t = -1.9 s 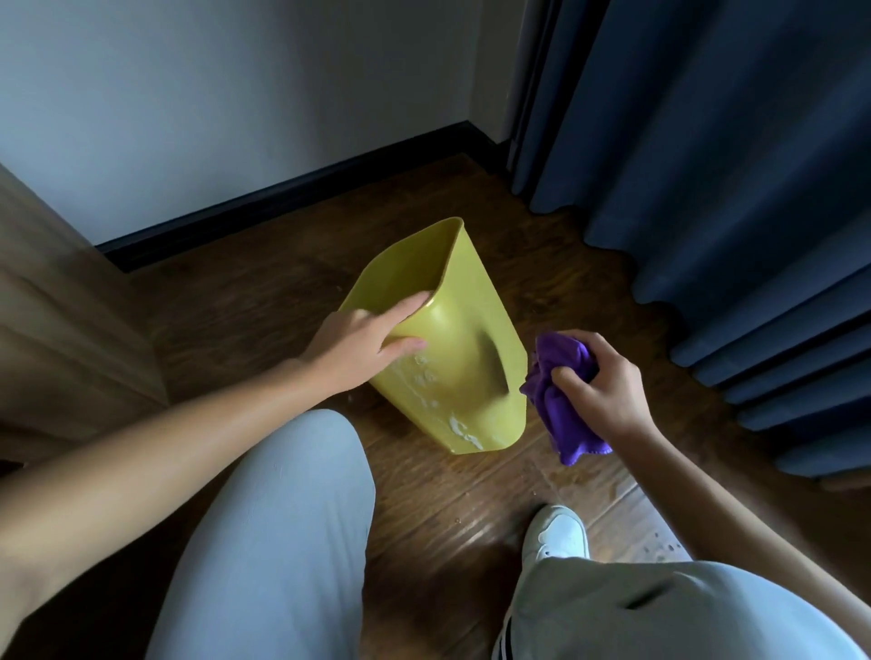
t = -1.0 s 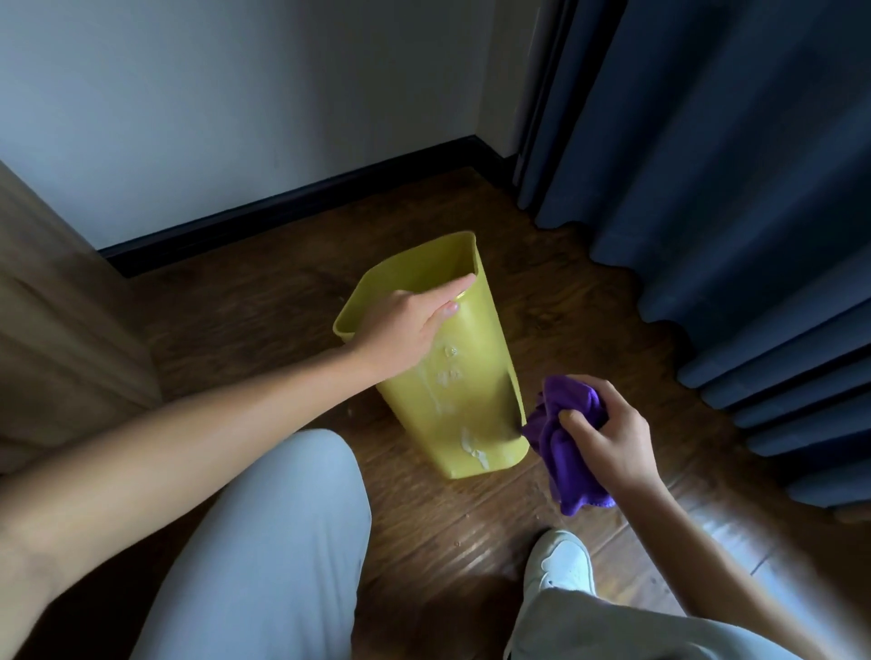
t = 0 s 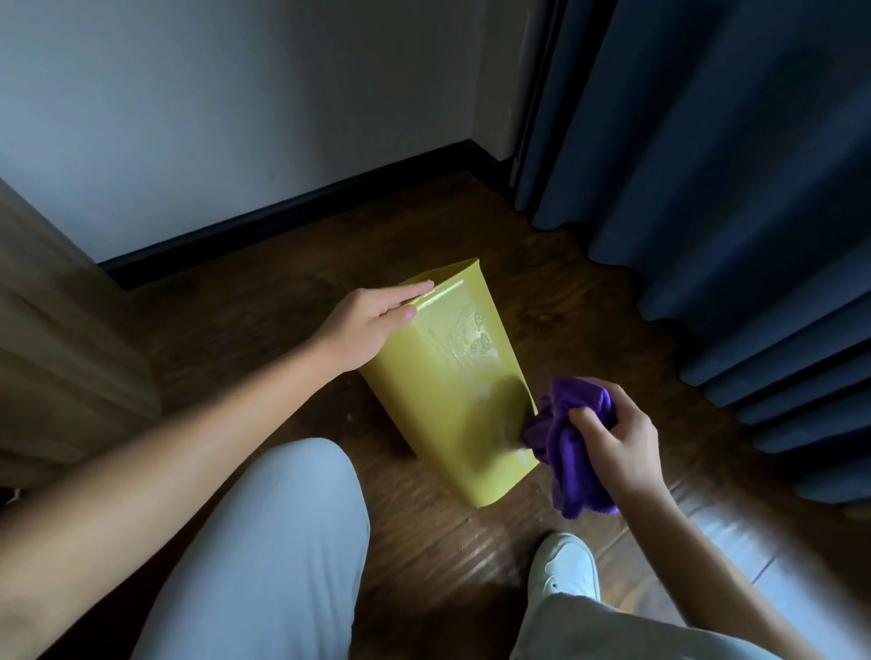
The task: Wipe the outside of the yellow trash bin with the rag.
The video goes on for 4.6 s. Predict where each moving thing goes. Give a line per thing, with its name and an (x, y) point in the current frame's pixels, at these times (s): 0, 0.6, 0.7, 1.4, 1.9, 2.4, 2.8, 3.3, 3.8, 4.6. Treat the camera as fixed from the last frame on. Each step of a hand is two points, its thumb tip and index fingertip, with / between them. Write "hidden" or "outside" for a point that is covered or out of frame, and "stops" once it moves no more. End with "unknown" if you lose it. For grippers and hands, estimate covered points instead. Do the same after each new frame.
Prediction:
yellow trash bin: (452, 381) (456, 388) (449, 392) (433, 489) (460, 403) (461, 401) (462, 400) (452, 440) (434, 390) (493, 378)
purple rag: (572, 446) (504, 306) (476, 308) (501, 442) (515, 356) (533, 398) (576, 455) (443, 320) (521, 395) (433, 359)
left hand: (408, 312)/(425, 287) (406, 308)/(415, 292) (397, 311)/(404, 295) (402, 351)/(416, 346) (408, 322)/(415, 304) (424, 338)/(419, 309) (413, 340)/(406, 307) (393, 320)/(402, 301) (379, 326)/(383, 331) (394, 315)/(404, 340)
right hand: (576, 415)/(577, 385) (510, 286)/(500, 247) (480, 288)/(473, 248) (502, 421)/(492, 395) (525, 329)/(518, 299) (535, 400)/(544, 371) (582, 430)/(592, 415) (423, 341)/(429, 305) (500, 414)/(510, 382) (413, 392)/(409, 354)

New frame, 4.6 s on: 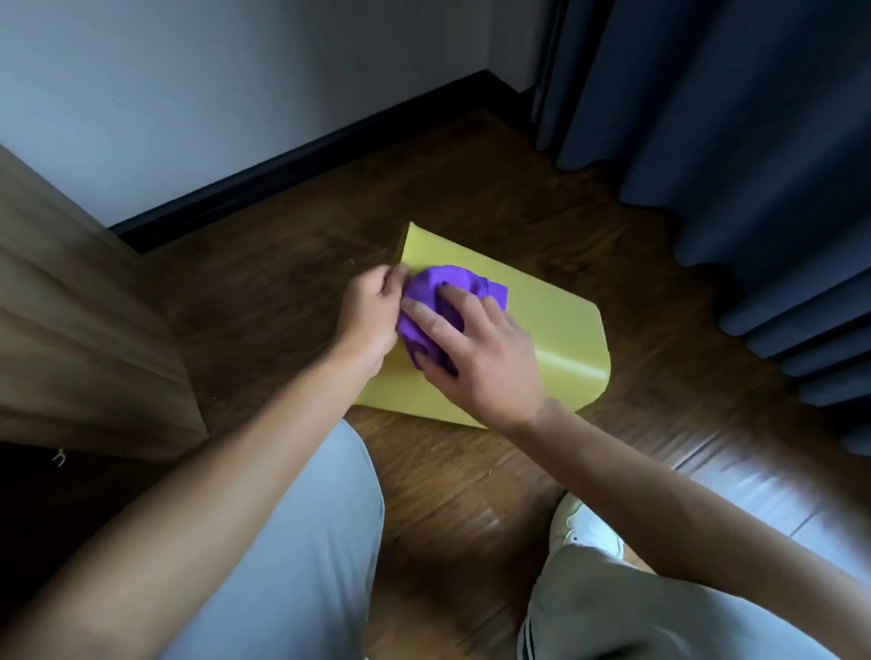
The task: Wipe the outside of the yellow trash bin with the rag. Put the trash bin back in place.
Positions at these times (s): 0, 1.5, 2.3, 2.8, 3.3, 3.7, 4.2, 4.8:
yellow trash bin: (510, 329) (508, 337) (520, 344) (521, 343) (476, 256) (420, 241) (391, 268) (382, 275)
purple rag: (444, 310) (568, 275) (596, 303) (630, 322) (620, 293) (534, 250) (484, 235) (484, 245)
left hand: (401, 263)/(413, 291) (520, 308)/(519, 247) (409, 307)/(411, 272) (416, 309)/(424, 293) (355, 251)/(360, 219) (294, 218)/(298, 185) (276, 266)/(239, 220) (272, 278)/(228, 243)
right hand: (423, 345)/(416, 305) (553, 234)/(561, 175) (570, 244)/(580, 213) (579, 258)/(601, 221) (568, 261)/(595, 188) (513, 194)/(504, 151) (459, 199)/(446, 175) (447, 198)/(452, 186)

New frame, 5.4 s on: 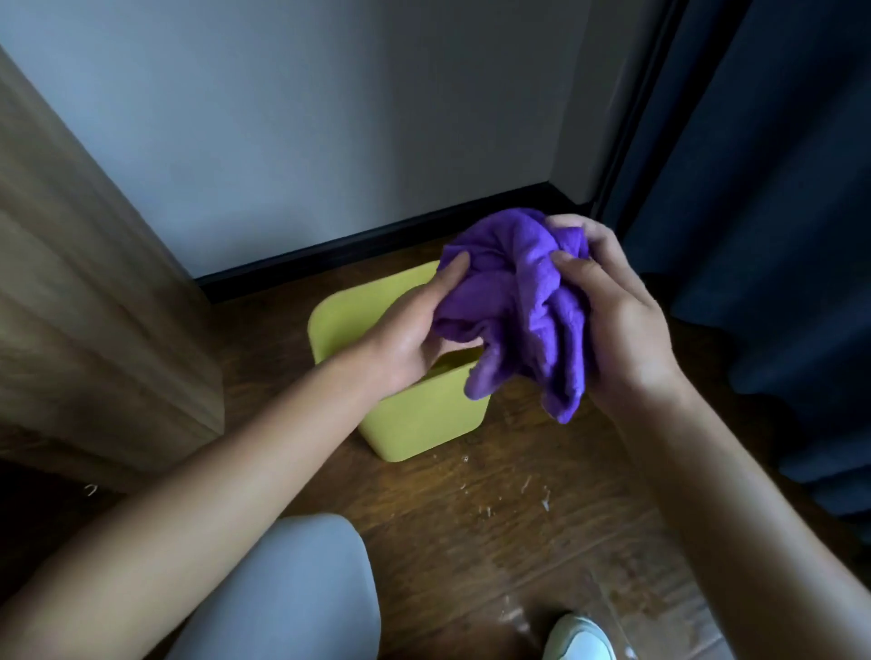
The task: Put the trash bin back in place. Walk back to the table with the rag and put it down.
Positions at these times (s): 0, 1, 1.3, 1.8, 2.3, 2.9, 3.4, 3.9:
purple rag: (520, 302) outside hidden hidden hidden hidden hidden outside
left hand: (472, 261)/(490, 276) (774, 102)/outside unknown
right hand: (553, 263)/(544, 235) outside unknown

